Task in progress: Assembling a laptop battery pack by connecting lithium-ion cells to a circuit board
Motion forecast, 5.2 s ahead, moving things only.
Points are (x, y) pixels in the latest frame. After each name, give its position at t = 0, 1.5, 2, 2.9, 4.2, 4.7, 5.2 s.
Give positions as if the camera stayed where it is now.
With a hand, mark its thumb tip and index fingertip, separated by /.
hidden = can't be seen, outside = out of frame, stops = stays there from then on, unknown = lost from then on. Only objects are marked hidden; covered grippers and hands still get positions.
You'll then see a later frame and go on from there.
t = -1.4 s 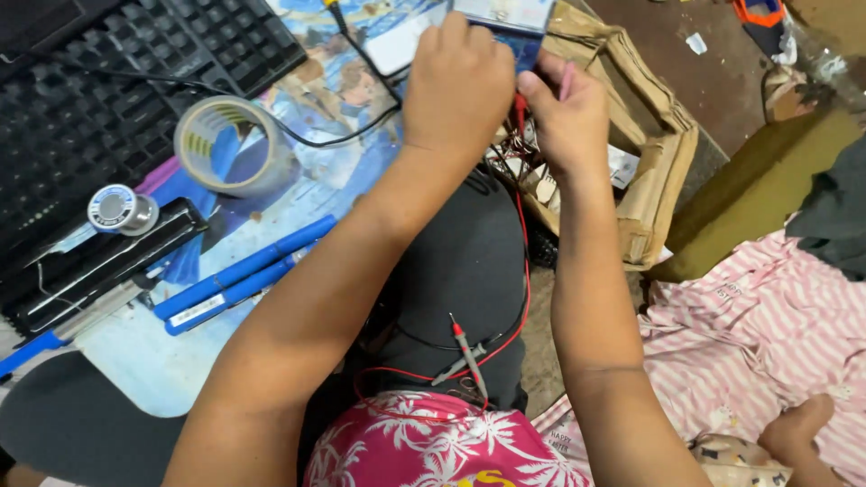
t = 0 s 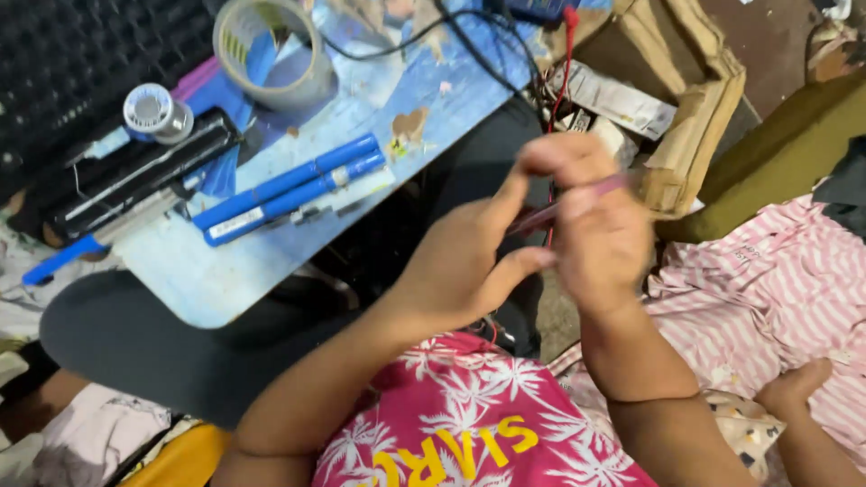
pink tweezers: (568, 204) (431, 270) (457, 264) (392, 279) (328, 266) (299, 291) (280, 304)
gray test probe with red lead: (486, 297) (486, 297) (486, 297) (410, 302) (355, 323) (334, 319) (309, 321)
gray test probe with black lead: hidden (444, 295) (507, 297) (623, 292) (403, 326) (385, 324) (377, 341)
left hand: (537, 255)/(529, 164) (437, 286)/(434, 296) (448, 288)/(446, 266) (391, 307)/(401, 301) (328, 314)/(362, 299) (306, 307)/(330, 297) (285, 317)/(315, 325)
right hand: (581, 197)/(528, 162) (493, 326)/(482, 298) (533, 293)/(535, 276) (603, 232)/(604, 224) (412, 337)/(390, 315) (387, 329)/(383, 309) (371, 356)/(382, 338)

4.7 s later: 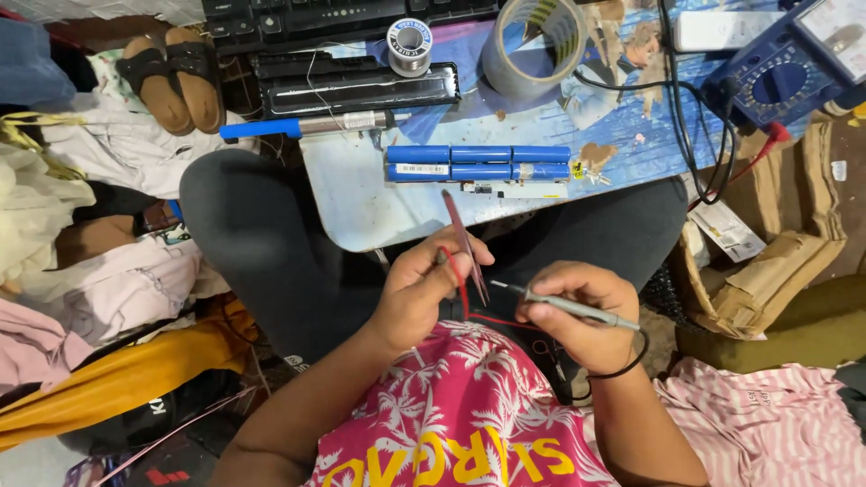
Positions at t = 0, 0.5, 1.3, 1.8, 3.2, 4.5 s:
pink tweezers: (464, 243) (467, 247) (474, 254) (473, 238) (512, 266) (503, 232)
gray test probe with red lead: (456, 281) (449, 274) (452, 270) (449, 260) (470, 277) (462, 254)
gray test probe with black lead: (571, 307) (578, 316) (547, 326) (553, 313) (530, 334) (546, 303)
left hand: (469, 259)/(485, 261) (472, 260)/(483, 279) (480, 268)/(491, 277) (477, 256)/(470, 275) (492, 268)/(504, 258) (492, 248)/(495, 263)
right hand: (531, 312)/(534, 293) (521, 329)/(531, 317) (490, 317)/(487, 297) (493, 313)/(488, 291) (479, 319)/(470, 292) (476, 309)/(484, 294)

